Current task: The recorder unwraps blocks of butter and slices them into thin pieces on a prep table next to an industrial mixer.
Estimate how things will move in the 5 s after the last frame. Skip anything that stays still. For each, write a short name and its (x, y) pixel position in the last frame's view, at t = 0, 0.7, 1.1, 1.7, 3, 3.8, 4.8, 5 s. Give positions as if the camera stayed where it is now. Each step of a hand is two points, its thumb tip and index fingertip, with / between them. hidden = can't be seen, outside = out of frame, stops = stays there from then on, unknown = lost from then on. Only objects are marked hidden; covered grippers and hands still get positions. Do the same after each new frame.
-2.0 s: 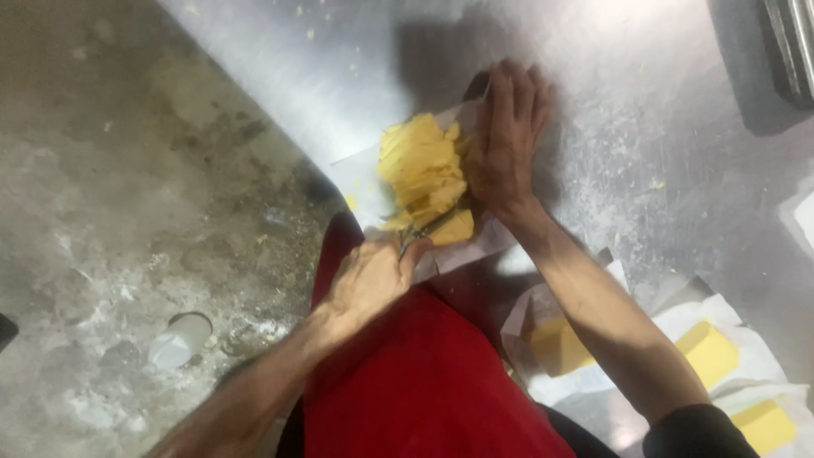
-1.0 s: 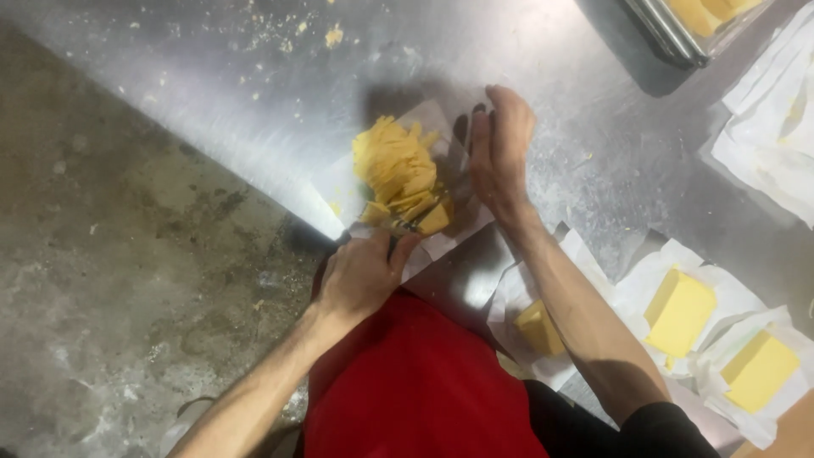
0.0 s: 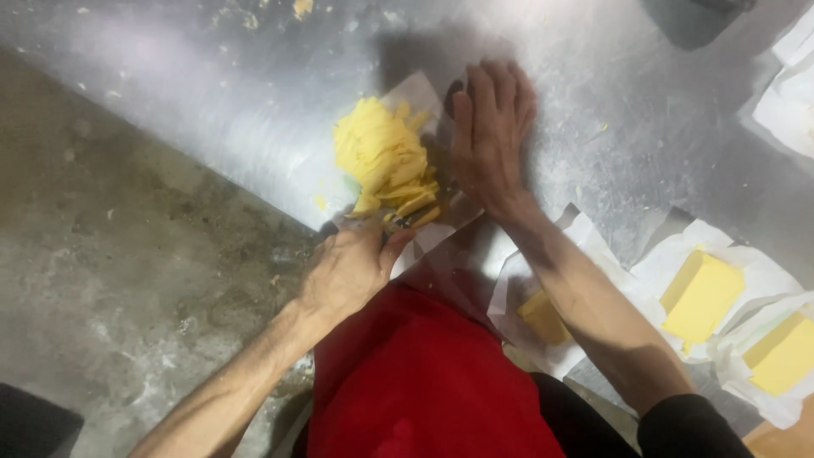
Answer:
kitchen knife with dark blue handle: (415, 215) (412, 209) (410, 211) (411, 220) (409, 254) (416, 255) (412, 248) (408, 241)
left hand: (405, 233)/(380, 254) (401, 227)/(402, 238) (406, 228)/(378, 261) (408, 227)/(386, 257) (400, 275)/(391, 302) (409, 283)/(392, 290) (407, 264)/(387, 280) (405, 254)/(386, 276)
right hand: (462, 99)/(464, 75) (449, 99)/(470, 53) (460, 91)/(464, 60) (449, 99)/(463, 57) (435, 124)/(435, 93) (453, 127)/(453, 82) (443, 119)/(443, 78) (437, 126)/(435, 87)

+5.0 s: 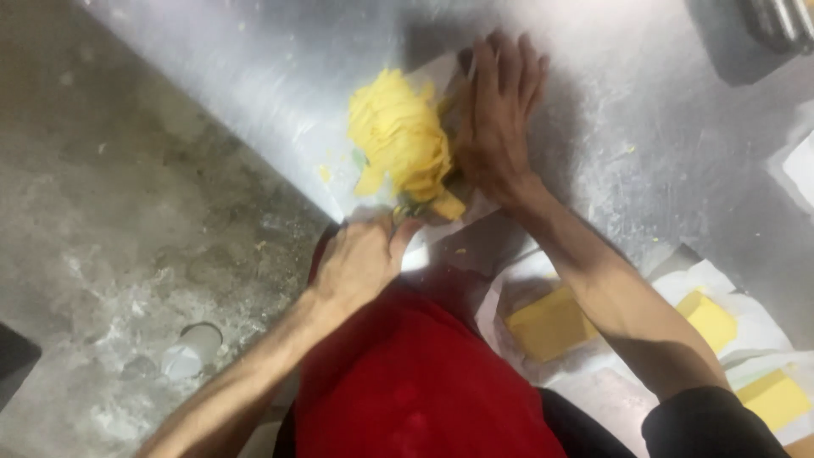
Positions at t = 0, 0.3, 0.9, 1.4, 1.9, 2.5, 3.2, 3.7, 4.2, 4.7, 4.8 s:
kitchen knife with dark blue handle: (420, 210) (428, 220) (437, 223) (439, 224) (436, 222) (439, 229) (438, 214) (444, 226) (437, 216) (395, 196) (401, 204)
left hand: (415, 222)/(390, 243) (417, 237)/(391, 260) (424, 238)/(396, 258) (424, 233)/(401, 234) (417, 239)/(396, 259) (426, 234)/(395, 249) (425, 227)/(391, 239) (426, 239)/(403, 249) (423, 240)/(420, 251) (360, 257)/(340, 234) (357, 260)/(339, 239)
right hand: (472, 94)/(478, 49) (484, 90)/(495, 43) (500, 93)/(513, 47) (497, 99)/(507, 52) (495, 101)/(511, 56) (511, 110)/(520, 67) (511, 97)/(523, 61) (512, 98)/(528, 59) (580, 85)/(590, 44) (508, 267)/(531, 241) (514, 277)/(532, 254)

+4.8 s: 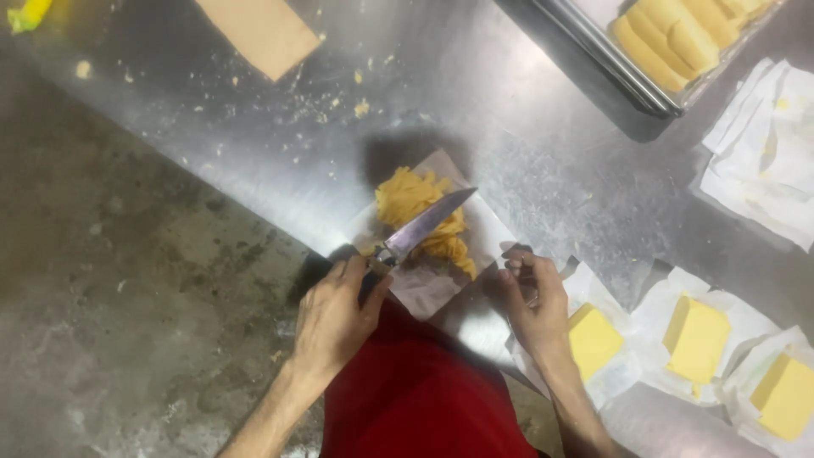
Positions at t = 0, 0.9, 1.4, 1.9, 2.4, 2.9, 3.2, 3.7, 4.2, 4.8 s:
kitchen knife with dark blue handle: (407, 237) (373, 258) (362, 247) (358, 134) (399, 154) (402, 110) (406, 118) (430, 44) outside (525, 245)
pile of butter slices on wrapper: (424, 218) (385, 218) (373, 214) (384, 204) (397, 199) (388, 200) (378, 207) (385, 152) (405, 71) (405, 71)
butter block on wrapper: (593, 341) (593, 341) (593, 341) (593, 341) (593, 341) (593, 341) (593, 341) (593, 341) (525, 292) (545, 336)
left hand: (384, 284)/(367, 273) (359, 254)/(354, 251) (334, 241)/(337, 234) (319, 171)/(325, 153) (353, 185)/(356, 177) (368, 136)/(373, 123) (379, 130)/(383, 125) (400, 68)/(397, 63) outside (506, 259)/(493, 248)
right hand: (502, 275)/(510, 254) (386, 267)/(404, 228) (434, 232)/(424, 214) (418, 278)/(434, 272) (410, 252)/(431, 244) (397, 260)/(413, 267) (391, 268)/(396, 274) (393, 218)/(397, 222) (525, 334)/(544, 341) (556, 341)/(561, 337)

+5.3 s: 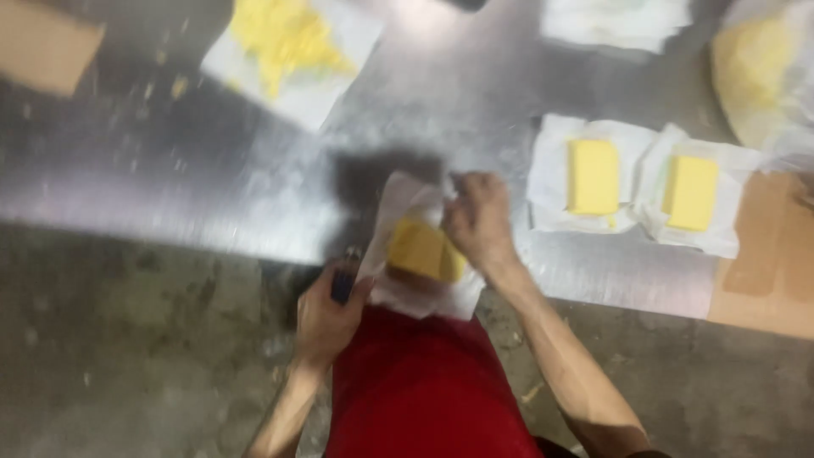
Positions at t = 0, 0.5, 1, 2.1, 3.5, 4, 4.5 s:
kitchen knife with dark blue handle: (350, 265) (404, 240) (398, 255) (417, 253) (412, 249) (414, 247) (421, 252)
left hand: (368, 272)/(359, 267) (387, 274)/(385, 288) (396, 292)/(395, 296) (401, 287)/(395, 309) (405, 288)/(396, 286) (404, 287)/(397, 298) (412, 285)/(408, 299)
right hand: (455, 198)/(455, 181) (446, 110)/(446, 95) (380, 149)/(372, 136) (394, 157)/(385, 124) (411, 144)/(402, 117) (419, 142)/(410, 109) (420, 145)/(409, 119)

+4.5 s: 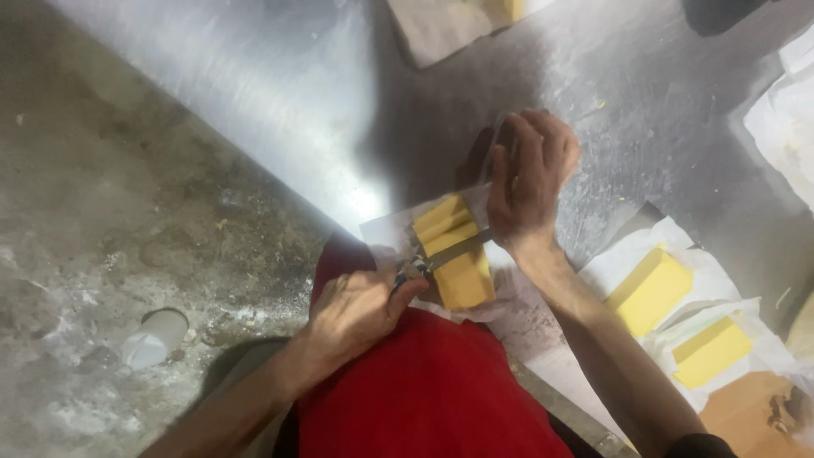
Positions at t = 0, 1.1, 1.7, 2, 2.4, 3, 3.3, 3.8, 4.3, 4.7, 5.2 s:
left hand: (411, 281)/(396, 285) (417, 281)/(398, 273) (419, 284)/(406, 288) (426, 290)/(409, 273) (427, 280)/(403, 289) (427, 286)/(408, 282) (424, 282)/(409, 297) (428, 285)/(409, 293) (426, 286)/(402, 304) (428, 281)/(412, 283) (427, 286)/(404, 300)

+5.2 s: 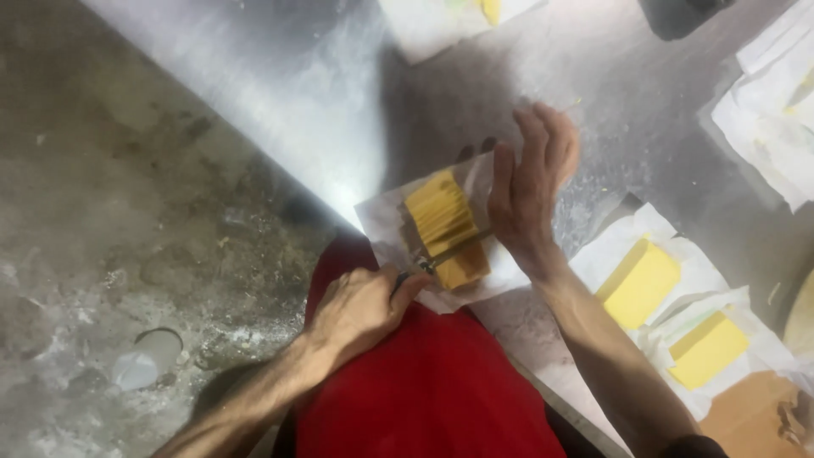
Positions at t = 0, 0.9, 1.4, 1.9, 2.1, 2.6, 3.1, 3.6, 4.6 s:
kitchen knife with dark blue handle: (440, 257) (433, 252) (435, 244) (437, 252) (438, 251) (435, 261) (437, 262) (435, 273) (449, 264)
left hand: (416, 282)/(394, 298) (409, 281)/(387, 295) (411, 277)/(403, 294) (414, 275)/(390, 299) (415, 267)/(388, 291) (412, 281)/(391, 303) (416, 291)/(404, 294) (419, 289)/(411, 298) (427, 284)/(404, 310)
right hand: (502, 146)/(507, 117) (489, 145)/(495, 116) (491, 142)/(496, 112) (506, 140)/(512, 110) (501, 143)/(508, 113) (504, 144)/(507, 114) (491, 148)/(491, 117) (492, 151)/(491, 122) (515, 149)/(517, 121)

